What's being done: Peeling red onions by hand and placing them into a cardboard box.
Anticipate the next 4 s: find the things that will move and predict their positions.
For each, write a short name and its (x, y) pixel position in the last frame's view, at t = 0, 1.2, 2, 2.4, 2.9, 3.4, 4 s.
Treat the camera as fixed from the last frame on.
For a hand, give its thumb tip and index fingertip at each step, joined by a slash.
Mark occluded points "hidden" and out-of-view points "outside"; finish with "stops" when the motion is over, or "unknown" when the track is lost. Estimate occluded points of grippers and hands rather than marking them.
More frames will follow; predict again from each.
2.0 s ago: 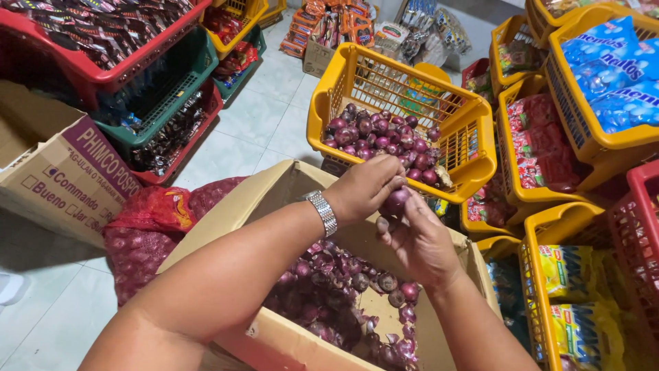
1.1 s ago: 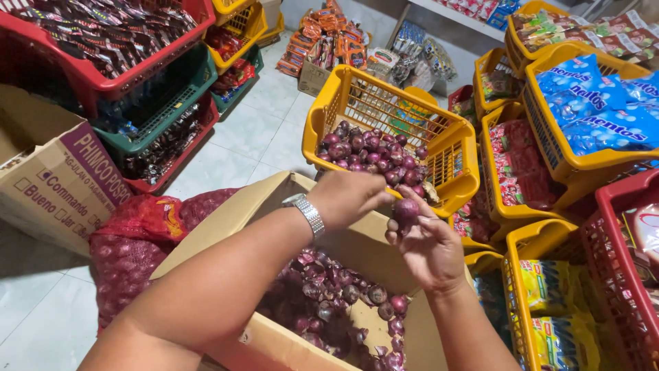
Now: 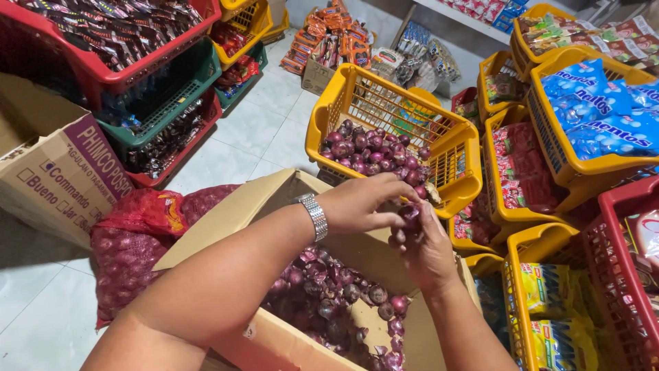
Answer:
red onion with a pale patch: (411, 216) (421, 212) (412, 223) (408, 206) (429, 207) (409, 210) (410, 217)
left hand: (403, 220)/(414, 200) (375, 251)/(379, 246) (403, 241)/(414, 209) (408, 217)/(411, 211) (407, 214)/(414, 209) (409, 216)/(422, 204) (412, 216)/(417, 221)
right hand: (423, 205)/(414, 205) (442, 203)/(425, 196) (431, 203)/(404, 218) (416, 217)/(411, 195) (439, 217)/(419, 200) (427, 220)/(413, 216) (426, 214)/(425, 219)

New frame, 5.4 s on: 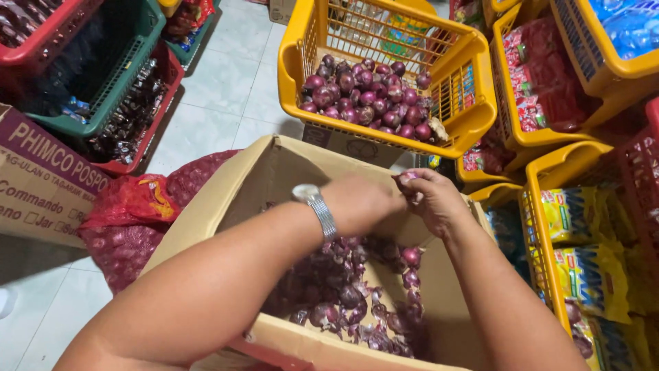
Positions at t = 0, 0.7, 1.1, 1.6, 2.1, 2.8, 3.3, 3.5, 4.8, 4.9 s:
large glossy red onion: (411, 256) hidden hidden (387, 220) (396, 225) (392, 195) (400, 181) (396, 178) (398, 157) (398, 155)
left hand: (385, 214)/(396, 206) (374, 233)/(384, 233) (372, 226)/(385, 226) (372, 224)/(387, 201) (380, 238)/(407, 208) (399, 208)/(383, 193) (401, 205)/(412, 163) (402, 196)/(417, 160) (404, 185)/(412, 140) (403, 181)/(412, 136)
right hand: (408, 178)/(406, 175) (377, 223)/(374, 226) (403, 271)/(399, 260) (391, 201)/(375, 214) (423, 182)/(380, 202) (399, 191)/(390, 168) (418, 184)/(413, 174) (417, 190)/(414, 174) (406, 199)/(401, 195) (403, 194)/(395, 181)

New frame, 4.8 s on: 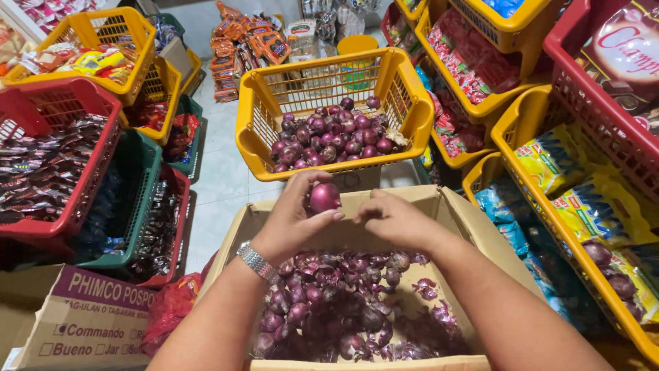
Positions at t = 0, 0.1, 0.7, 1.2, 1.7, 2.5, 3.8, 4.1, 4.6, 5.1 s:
large glossy red onion: (324, 197) (323, 195) (341, 198) (344, 206) (335, 205) (364, 191) (348, 206) (353, 201) (352, 206) (354, 210)
left hand: (339, 216)/(328, 178) (337, 213)/(325, 176) (336, 219)/(337, 179) (335, 212)/(334, 198) (322, 187)/(320, 189) (337, 196)/(336, 202) (335, 194)/(331, 192) (318, 189)/(316, 190) (332, 205)/(332, 191) (341, 220)/(348, 193)
right hand: (363, 222)/(359, 220) (349, 222)/(342, 213) (361, 185)/(338, 189) (358, 187)/(339, 202) (345, 199)/(334, 198) (380, 176)/(357, 182) (352, 202)/(340, 188) (345, 223)/(344, 184) (358, 210)/(343, 187) (367, 195)/(352, 197)

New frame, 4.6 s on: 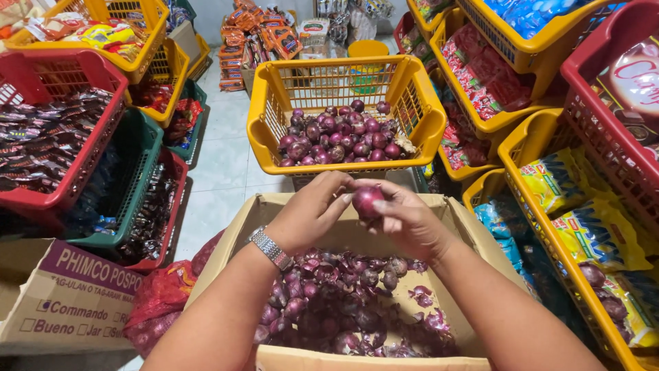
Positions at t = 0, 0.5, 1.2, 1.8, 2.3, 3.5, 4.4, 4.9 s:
large glossy red onion: (369, 202) (370, 207) (363, 218) (369, 202) (369, 196) (377, 208) (371, 184) (376, 141)
left hand: (350, 199)/(351, 185) (357, 214)/(365, 189) (354, 215)/(364, 198) (357, 218)/(364, 186) (355, 203)/(364, 185) (373, 225)/(366, 194) (360, 208)/(342, 179) (362, 259)/(370, 237)
right hand: (375, 207)/(361, 183) (384, 194)/(368, 194) (371, 205)/(367, 202) (369, 224)/(368, 185) (369, 221)/(367, 183) (386, 192)/(373, 200) (358, 192)/(364, 179) (381, 166)/(376, 161)

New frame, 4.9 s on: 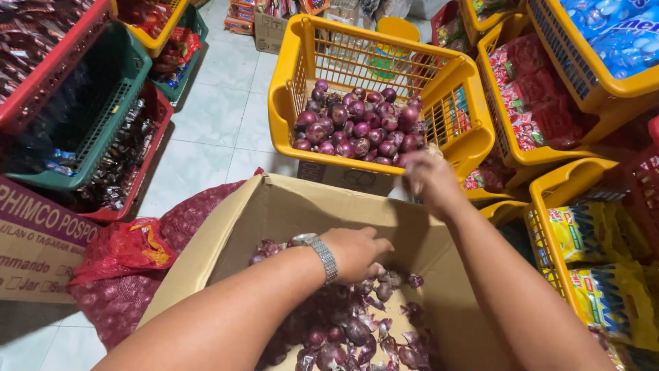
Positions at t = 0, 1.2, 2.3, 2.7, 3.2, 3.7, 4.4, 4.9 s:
red onion with dusty brownish skin: hidden (373, 244) (402, 221) (409, 223) (418, 217) (403, 231) (408, 218) (407, 226)
left hand: (379, 273)/(388, 248) (366, 241)/(374, 219) (396, 239)/(402, 198) (409, 244)/(401, 213) (397, 237)/(400, 214) (402, 241)/(405, 224) (374, 230)/(389, 218) (402, 245)/(403, 208)
right hand: (409, 172)/(404, 165) (377, 221)/(359, 228) (417, 207)/(396, 194) (429, 220)/(409, 199) (445, 199)/(413, 194) (420, 210)/(400, 222) (426, 216)/(405, 198) (421, 230)/(408, 195)

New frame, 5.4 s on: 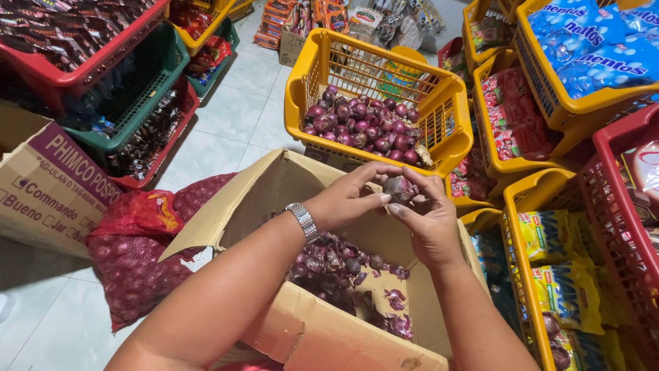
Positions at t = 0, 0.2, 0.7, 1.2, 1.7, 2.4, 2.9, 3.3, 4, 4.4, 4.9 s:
red onion with dusty brownish skin: (398, 190) (401, 192) (397, 198) (398, 197) (411, 190) (402, 196) (399, 199) stops
left hand: (387, 198)/(402, 173) (386, 200)/(401, 175) (385, 201)/(397, 184) (382, 201)/(380, 192) (378, 197)/(378, 189) (384, 198)/(385, 177) (386, 206)/(390, 185) (386, 207)/(392, 183) (388, 209)/(397, 183) (390, 214)/(399, 186) (387, 209)/(396, 182)
right hand: (393, 208)/(403, 172) (392, 212)/(403, 174) (388, 212)/(399, 180) (386, 209)/(401, 183) (399, 198)/(415, 175) (412, 194)/(398, 178) (421, 195)/(396, 175) (406, 203)/(390, 179) (410, 193)/(397, 185) (417, 185)/(400, 194) (407, 191)/(398, 181)

